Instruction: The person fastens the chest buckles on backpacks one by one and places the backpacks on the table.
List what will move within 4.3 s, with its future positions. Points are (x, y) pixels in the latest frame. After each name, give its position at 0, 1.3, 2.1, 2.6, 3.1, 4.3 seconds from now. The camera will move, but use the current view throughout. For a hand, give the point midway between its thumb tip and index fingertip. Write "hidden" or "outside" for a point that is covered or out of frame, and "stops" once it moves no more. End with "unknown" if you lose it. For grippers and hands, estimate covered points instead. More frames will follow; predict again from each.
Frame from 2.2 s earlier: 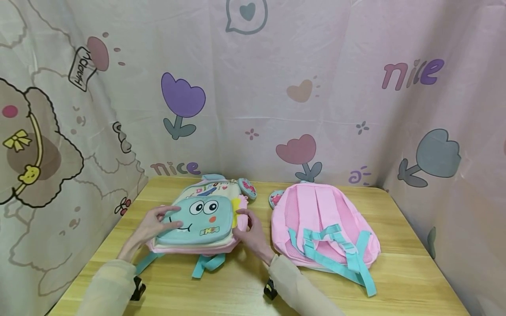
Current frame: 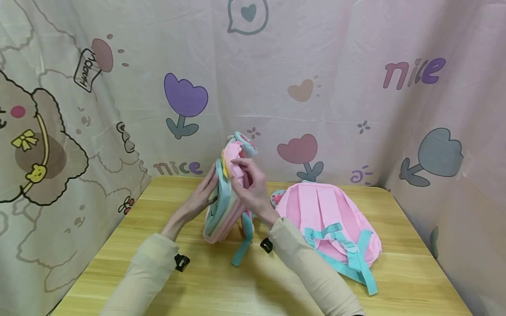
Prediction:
pink and teal cartoon backpack: (229, 195) (219, 196) (211, 200) (205, 201) (201, 206) (210, 218)
left hand: (210, 168) (196, 158) (183, 165) (173, 170) (164, 181) (165, 208)
right hand: (225, 169) (210, 181) (213, 209) (215, 217) (220, 223) (241, 220)

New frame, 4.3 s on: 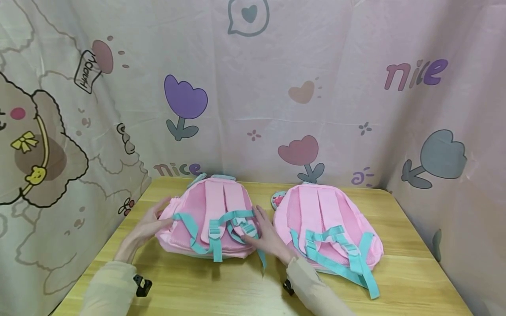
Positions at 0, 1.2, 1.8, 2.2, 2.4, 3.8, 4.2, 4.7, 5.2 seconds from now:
left hand: (165, 210) (171, 219) (196, 217) (212, 224) (214, 226) (207, 233) (205, 231) stops
right hand: (242, 222) (240, 232) (239, 232) (238, 232) (238, 233) (238, 230) (235, 230) (223, 233) (225, 238)

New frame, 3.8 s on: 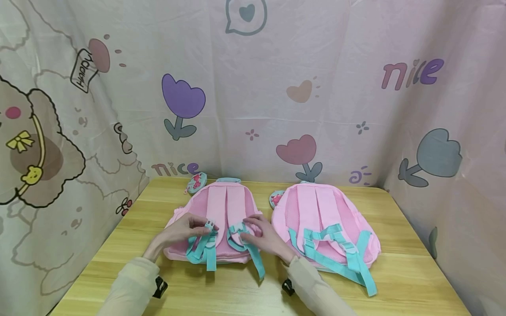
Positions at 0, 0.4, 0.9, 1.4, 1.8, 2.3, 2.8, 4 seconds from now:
right hand: (237, 230) (234, 229) (221, 233) stops

